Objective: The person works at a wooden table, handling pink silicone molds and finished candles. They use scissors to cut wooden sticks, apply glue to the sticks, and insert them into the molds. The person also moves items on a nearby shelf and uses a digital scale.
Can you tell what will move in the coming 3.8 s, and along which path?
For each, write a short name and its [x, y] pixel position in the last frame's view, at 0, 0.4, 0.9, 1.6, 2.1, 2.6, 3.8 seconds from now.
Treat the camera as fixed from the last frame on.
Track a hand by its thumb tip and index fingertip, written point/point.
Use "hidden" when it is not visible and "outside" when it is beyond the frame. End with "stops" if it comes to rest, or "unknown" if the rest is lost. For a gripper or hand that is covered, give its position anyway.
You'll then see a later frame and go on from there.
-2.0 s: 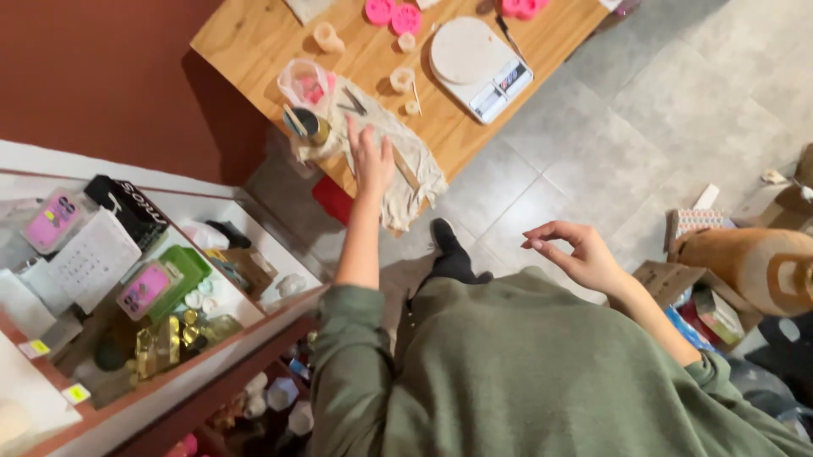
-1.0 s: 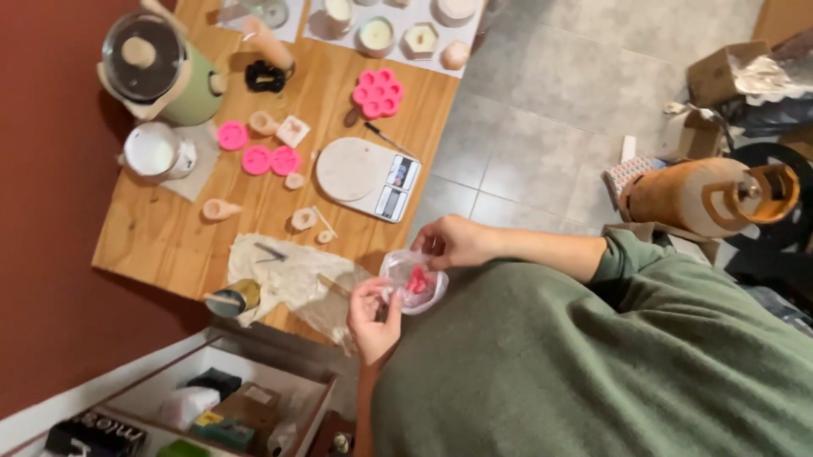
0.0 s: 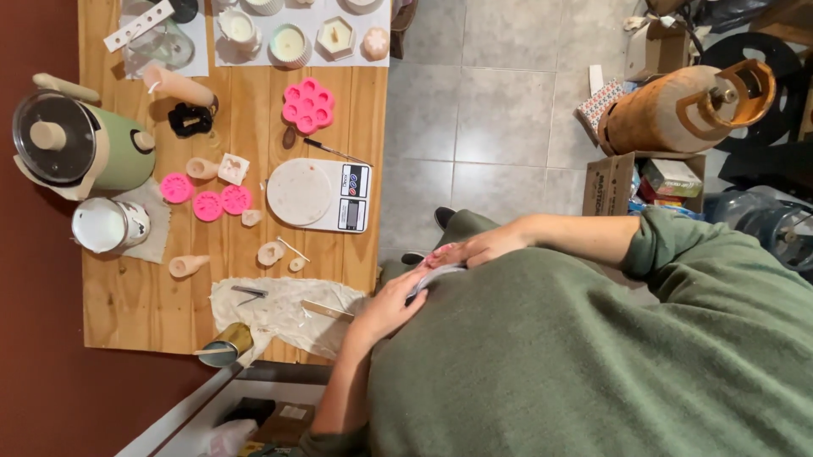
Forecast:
small clear plastic bag with pink contents: [436, 270] [431, 260] [400, 234] [408, 241] [406, 237] [398, 237] outside
left hand: [421, 294]/[430, 274] [414, 288]/[404, 302] [412, 239]/[426, 243] [427, 256]/[401, 259] [406, 231]/[399, 228] [410, 246]/[400, 237] outside
right hand: [462, 265]/[435, 270] [458, 271]/[455, 263] [428, 265]/[441, 254] [423, 242]/[415, 245] [427, 236]/[428, 233] [417, 238]/[416, 236] outside

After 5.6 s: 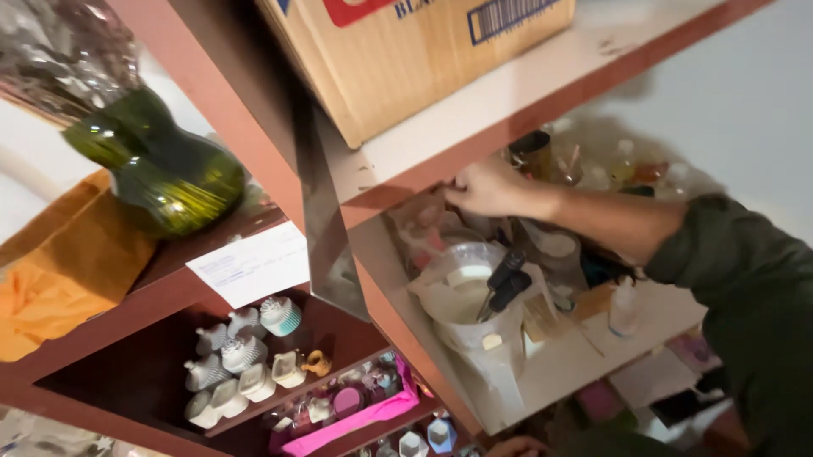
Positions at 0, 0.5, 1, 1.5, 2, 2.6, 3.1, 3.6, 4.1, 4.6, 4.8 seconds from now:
small clear plastic bag with pink contents: [429, 228] [417, 240] [417, 240] [417, 240] [417, 240] [417, 240] [417, 240] [417, 240] [417, 240] hidden hidden
gold tin can with a stirring stick: outside outside outside outside outside outside outside outside outside [765, 362] [765, 362]
right hand: [448, 194]/[465, 202] outside outside outside outside outside outside outside [806, 390]/outside outside outside

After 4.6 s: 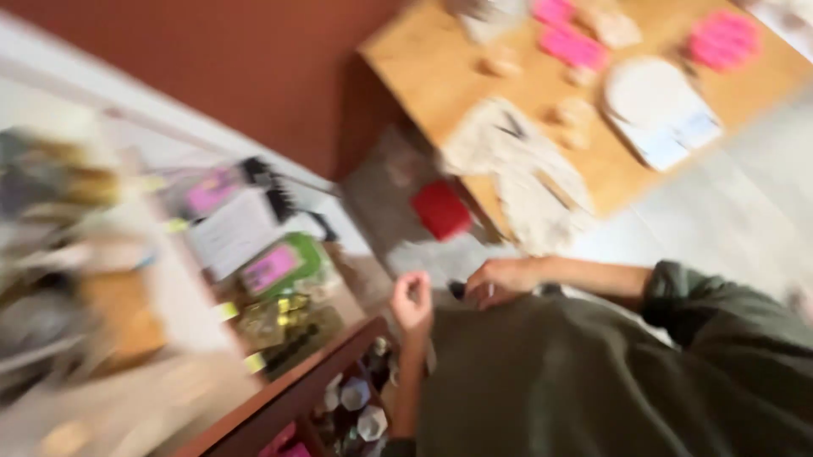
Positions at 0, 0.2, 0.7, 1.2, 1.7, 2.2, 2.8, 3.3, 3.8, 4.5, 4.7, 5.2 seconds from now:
dark metal clips: [511, 126] [511, 126] [511, 126] [513, 167] [515, 210] [513, 213] [492, 210] [475, 181] [449, 140] [620, 238] [641, 242] [664, 261]
clear plastic box with a pink label: [212, 190] [212, 190] [212, 190] [212, 190] [212, 190] [212, 190] [212, 190] [223, 173] [269, 162] [566, 258] [612, 285] [631, 300]
left hand: [429, 276]/[423, 275] [475, 259]/[475, 257] [518, 216]/[522, 229] [489, 219]/[491, 222] [506, 212]/[501, 206] [503, 223]/[492, 217] [472, 205]/[454, 189] [242, 175]/[259, 172] [304, 185]/[313, 184] [524, 221]/[542, 208] [546, 235]/[569, 229] [559, 241]/[576, 232]
right hand: [481, 310]/[471, 301] [561, 266]/[561, 256] [541, 196]/[546, 188] [533, 135]/[534, 130] [523, 214]/[520, 208] [519, 193]/[528, 197] [491, 197]/[493, 203] [481, 172]/[480, 178] [452, 143]/[453, 148] [572, 259]/[587, 229] [603, 250]/[606, 237] [617, 276]/[640, 274]

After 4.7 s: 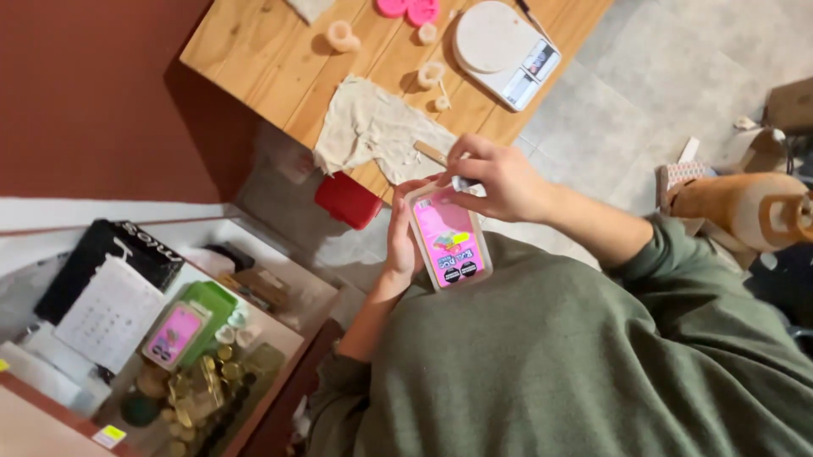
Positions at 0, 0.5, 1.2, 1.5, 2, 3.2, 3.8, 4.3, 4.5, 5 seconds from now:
dark metal clips: [462, 183] [474, 198] hidden hidden hidden hidden hidden hidden hidden hidden
clear plastic box with a pink label: [448, 237] [464, 247] [463, 251] [413, 225] [60, 317] [68, 275] stops
flat wooden stick with a hole: [433, 154] [433, 154] [433, 154] [433, 154] [433, 154] [479, 135] [546, 82] stops
left hand: [395, 200]/[419, 183] [406, 203]/[425, 185] [441, 247]/[431, 188] [416, 245]/[394, 228] [66, 274]/[61, 296] [416, 165]/[408, 153] [461, 153]/[456, 135] [465, 150]/[459, 134] [464, 149]/[458, 134] [461, 139]/[460, 134]
right hand: [445, 198]/[442, 184] [456, 223]/[478, 211] [479, 239]/[471, 170] [407, 193]/[414, 187] [383, 220]/[382, 204] [486, 168]/[491, 156] [501, 154]/[506, 148] [485, 166]/[491, 161] [494, 158]/[494, 152] [496, 159]/[498, 146]

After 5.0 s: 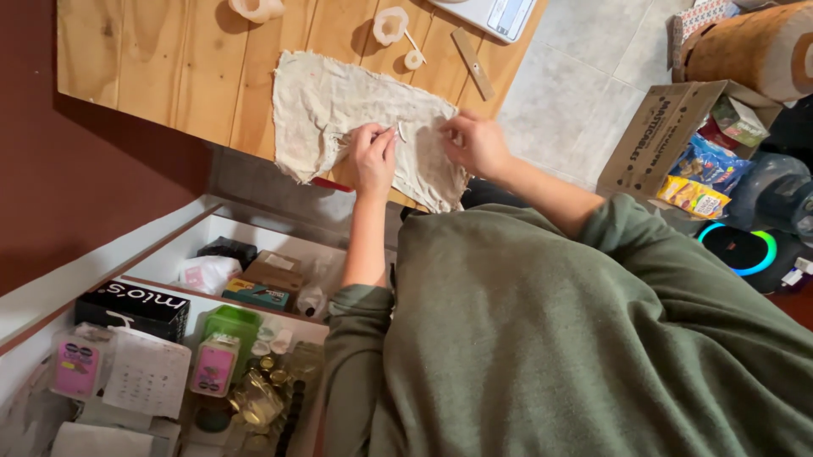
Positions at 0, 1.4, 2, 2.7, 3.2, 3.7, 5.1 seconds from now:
small white wick scraps: [396, 132] [378, 179] [381, 180] [380, 180] [306, 245] [239, 304] [172, 326]
length of white candle wick: [414, 46] [414, 46] [414, 46] [405, 42] [345, 116] [278, 199] hidden
left hand: [398, 134]/[395, 131] [363, 168]/[381, 162] [369, 165]/[381, 165] [371, 168]/[381, 166] [367, 178]/[372, 164] [220, 315]/[217, 297] [160, 338]/[158, 329]
right hand: [445, 145]/[443, 129] [390, 146]/[394, 137] [423, 69]/[427, 69] [403, 39]/[411, 38] [416, 130]/[414, 115] [295, 212]/[285, 202] [139, 313]/[134, 310]

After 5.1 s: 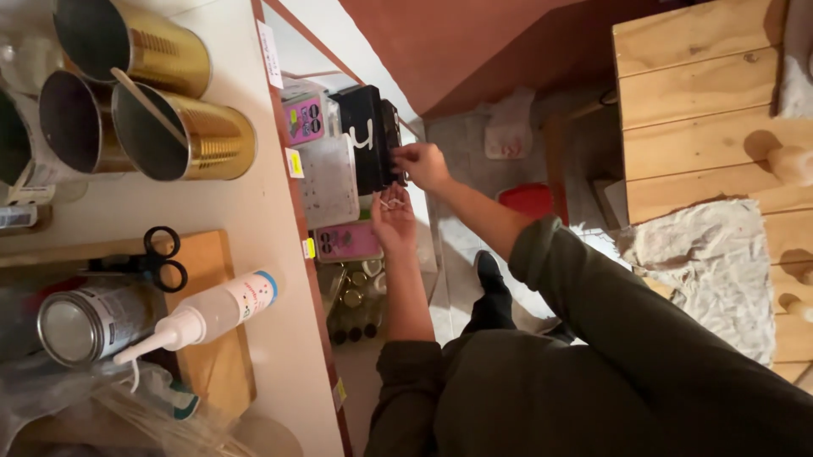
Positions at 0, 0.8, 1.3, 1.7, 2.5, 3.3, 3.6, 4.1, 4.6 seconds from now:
small white wick scraps: [393, 203] [608, 299] hidden hidden hidden hidden hidden hidden hidden
length of white candle wick: hidden [603, 383] outside hidden hidden hidden hidden hidden hidden
left hand: [376, 195]/[384, 189] [611, 283]/[627, 290] [698, 360]/[717, 356] [747, 406]/[723, 401] outside outside outside outside outside
right hand: [395, 163]/[395, 156] [589, 390]/[584, 381] outside outside outside outside outside outside outside

